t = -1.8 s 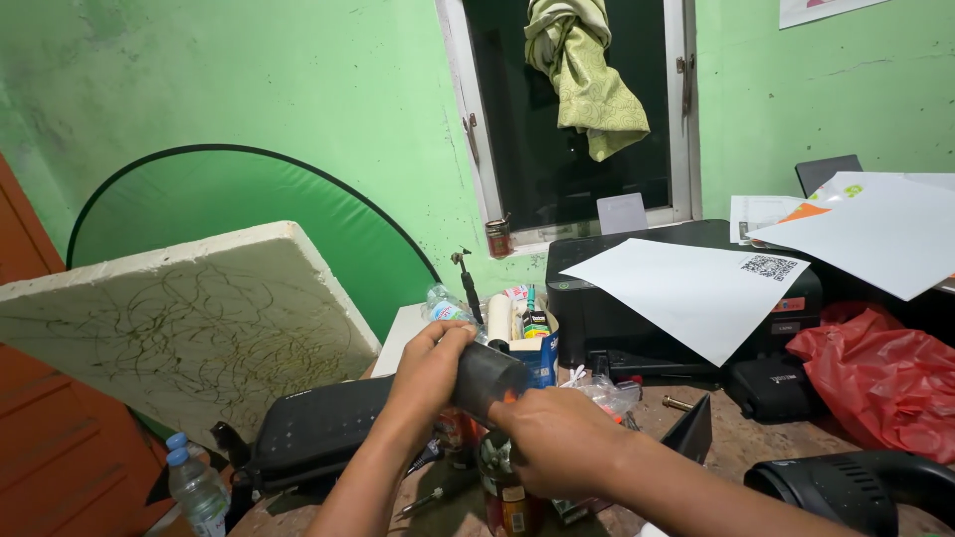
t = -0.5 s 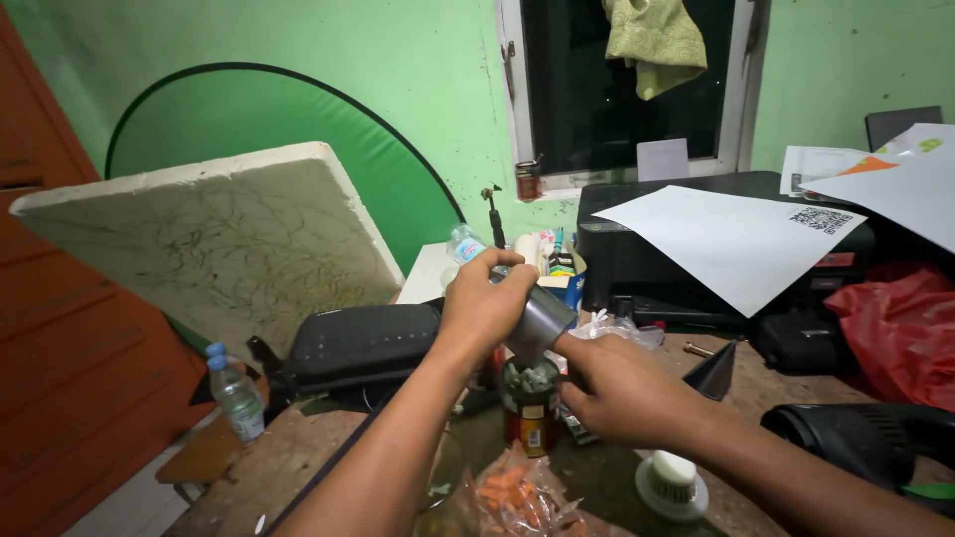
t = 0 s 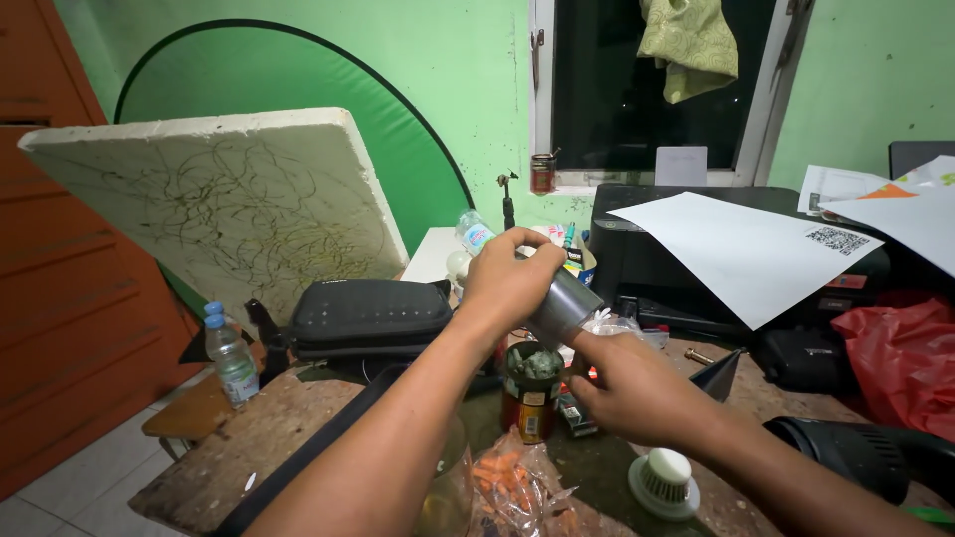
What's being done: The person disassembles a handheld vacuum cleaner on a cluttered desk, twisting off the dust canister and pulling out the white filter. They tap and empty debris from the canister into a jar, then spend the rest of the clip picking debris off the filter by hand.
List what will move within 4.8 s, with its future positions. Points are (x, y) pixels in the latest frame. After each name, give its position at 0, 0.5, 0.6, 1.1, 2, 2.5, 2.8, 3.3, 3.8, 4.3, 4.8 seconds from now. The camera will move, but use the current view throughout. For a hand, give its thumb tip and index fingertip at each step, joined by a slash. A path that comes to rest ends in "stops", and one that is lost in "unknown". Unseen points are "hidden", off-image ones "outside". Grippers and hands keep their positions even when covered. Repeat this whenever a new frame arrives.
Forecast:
dark translucent dust canister: (558, 304) (553, 305) (562, 312) (551, 311) (532, 306) (512, 308) (522, 303) (504, 296) (512, 297) (538, 308) (544, 316)
left hand: (554, 255)/(546, 251) (551, 256)/(547, 258) (560, 259)/(554, 258) (549, 262)/(543, 259) (529, 256)/(530, 256) (504, 260)/(515, 247) (509, 254)/(524, 245) (483, 245)/(508, 244) (495, 252)/(521, 246) (525, 259)/(542, 252) (533, 270)/(541, 257)
right hand: (572, 377)/(558, 346) (572, 380)/(568, 350) (571, 380)/(579, 365) (570, 371)/(571, 358) (555, 383)/(544, 331) (575, 401)/(535, 350) (562, 393)/(530, 333) (559, 359)/(569, 358) (548, 373)/(532, 317) (545, 384)/(542, 351) (561, 392)/(547, 358)

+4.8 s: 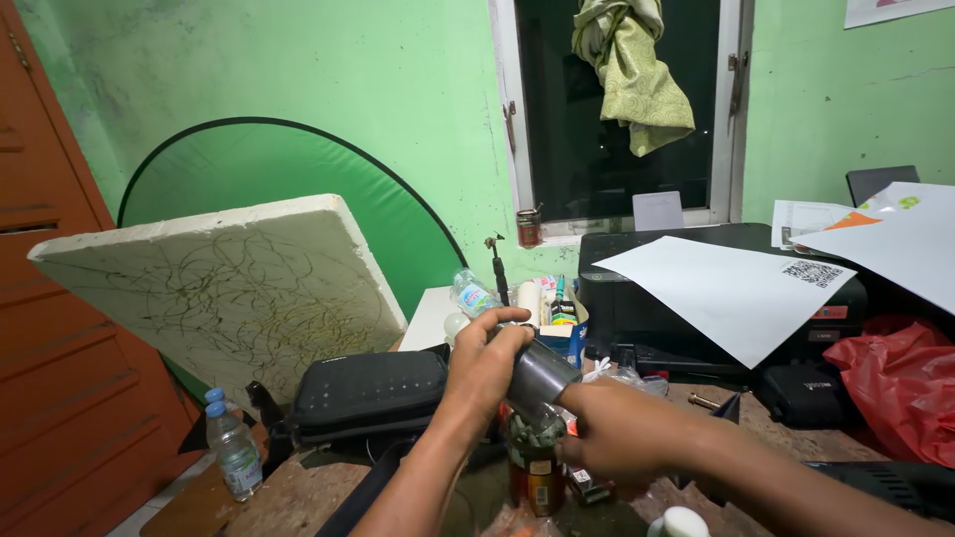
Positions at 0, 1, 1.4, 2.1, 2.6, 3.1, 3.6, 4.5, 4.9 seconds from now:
dark translucent dust canister: (539, 376) (526, 355) (527, 360) (527, 368) (546, 387) (539, 386) (543, 387) (550, 381) (594, 374)
left hand: (523, 331)/(530, 317) (497, 317)/(518, 306) (497, 321)/(515, 305) (513, 314)/(506, 311) (533, 316)/(515, 315) (527, 308)/(518, 317) (543, 312)/(534, 318) (549, 340)/(546, 328) (577, 315)/(568, 306)
right hand: (563, 454)/(547, 418) (553, 438)/(533, 381) (548, 453)/(524, 397) (583, 421)/(572, 405) (563, 416)/(566, 405) (571, 409)/(571, 402) (575, 408)/(573, 396) (629, 424)/(631, 441) (694, 455)/(693, 463)

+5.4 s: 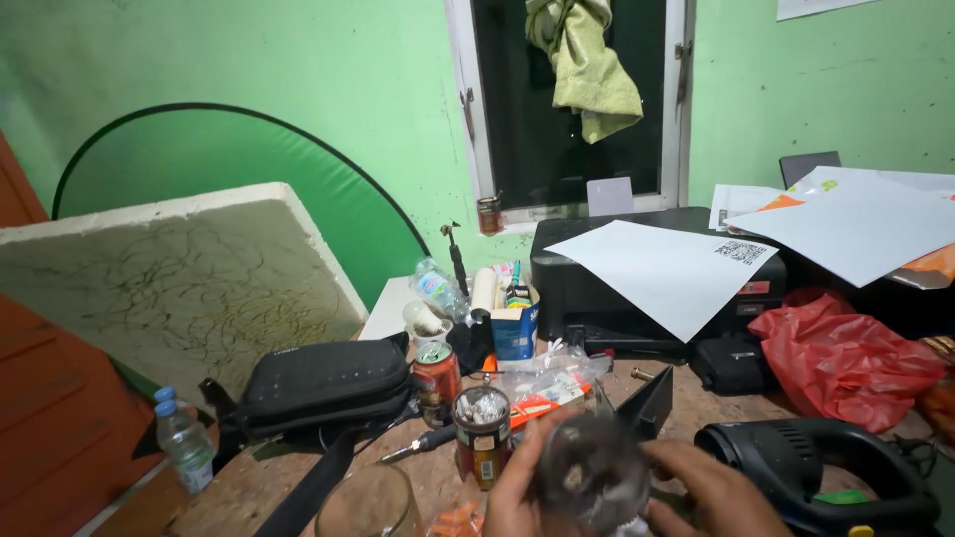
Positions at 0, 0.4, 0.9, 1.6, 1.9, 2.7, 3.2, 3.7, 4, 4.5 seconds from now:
dark translucent dust canister: (591, 471) (580, 486) (622, 492) (623, 485) (594, 476) stops
white pleated vacuum filter: (652, 488) (679, 482) (711, 474) (677, 440) (647, 414) (479, 357) (488, 354) (530, 354) (563, 376) (578, 393)
open red can filled with debris: (482, 437) (482, 437) (482, 437) (482, 437) (482, 437) (515, 424) (536, 416) (578, 445) (586, 437) (603, 447)
left hand: (520, 414)/(568, 414) (511, 450)/(546, 434) (617, 493)/(579, 452) (649, 515)/(587, 461) (630, 454)/(584, 394) (495, 363)/(447, 329) (498, 369)/(462, 332) (538, 360)/(506, 325) (571, 391)/(550, 343) (585, 420)/(559, 357)
right hand: (639, 502)/(636, 441) (633, 497)/(619, 441) (745, 471)/(735, 430) (702, 441)/(705, 433) (669, 409)/(663, 407) (485, 440)/(477, 383) (519, 417)/(527, 344) (561, 453)/(574, 360) (571, 435)/(586, 349) (627, 408)/(622, 309)

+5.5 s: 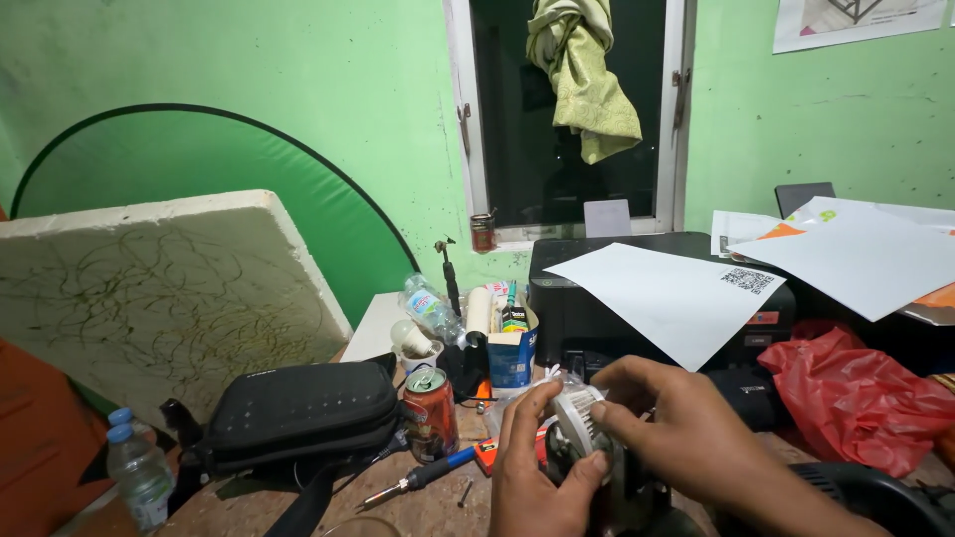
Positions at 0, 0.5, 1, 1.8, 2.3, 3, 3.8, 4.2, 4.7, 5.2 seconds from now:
white pleated vacuum filter: (579, 418) (585, 417) (616, 393) (616, 417) (601, 421) (577, 427) (580, 430) (573, 428) stops
small dark screw: (464, 492) (464, 492) (464, 492) hidden hidden hidden (595, 424) hidden hidden hidden
left hand: (594, 461)/(556, 381) (592, 459)/(560, 385) (620, 442)/(572, 377) (654, 451)/(603, 379) (610, 446)/(573, 392) (597, 449)/(548, 382) (597, 464)/(559, 388) (588, 460)/(558, 386) (585, 458)/(558, 384) (581, 462)/(548, 380)
right hand: (596, 408)/(598, 389) (601, 408)/(596, 391) (528, 448)/(503, 426) (462, 496)/(471, 480) (523, 443)/(506, 424) (622, 398)/(604, 393) (614, 428)/(616, 417) stops

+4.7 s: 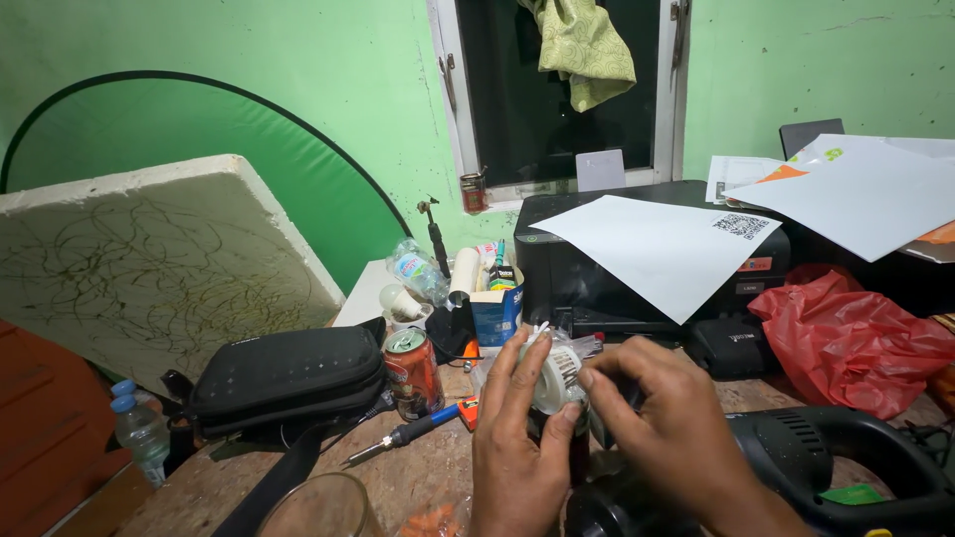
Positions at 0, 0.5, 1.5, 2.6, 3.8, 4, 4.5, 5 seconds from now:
white pleated vacuum filter: (558, 379) (557, 378) (560, 380) (536, 369) (547, 371) (547, 371) (493, 355) (494, 354)
left hand: (570, 409)/(542, 337) (566, 413)/(532, 334) (574, 414)/(544, 346) (550, 401)/(511, 334) (564, 403)/(517, 335) (563, 402)/(516, 336) (509, 377)/(461, 329) (498, 371)/(463, 334)
right hand: (594, 374)/(600, 368) (596, 378)/(602, 369) (595, 381)/(601, 371) (599, 367)/(595, 356) (585, 370)/(584, 365) (591, 371)/(584, 362) (606, 357)/(598, 349) (580, 386)/(580, 372)

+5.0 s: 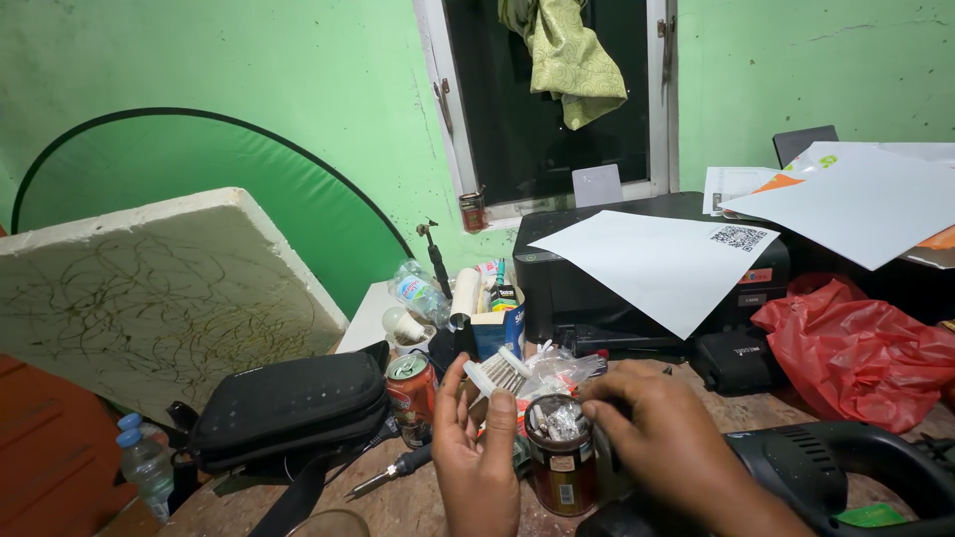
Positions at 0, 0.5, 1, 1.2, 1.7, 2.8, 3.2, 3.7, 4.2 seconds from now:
white pleated vacuum filter: (497, 376) (504, 382) (503, 380) (506, 381) (506, 381) (527, 387) (554, 399) stops
small dark screw: hidden hidden hidden hidden hidden hidden (600, 366) (582, 390) hidden
left hand: (501, 394)/(465, 356) (509, 393)/(473, 358) (507, 392)/(471, 358) (509, 392)/(473, 357) (510, 394)/(473, 359) (543, 426)/(481, 361) (569, 438)/(513, 363) (577, 442)/(526, 361) (567, 440)/(520, 362)
right hand: (585, 406)/(585, 391) (569, 410)/(575, 396) (547, 405)/(546, 391) (548, 419)/(546, 402) (544, 416)/(545, 400) (585, 407)/(578, 388) (617, 360)/(615, 360) (593, 387)/(591, 384) (587, 397)/(584, 393)

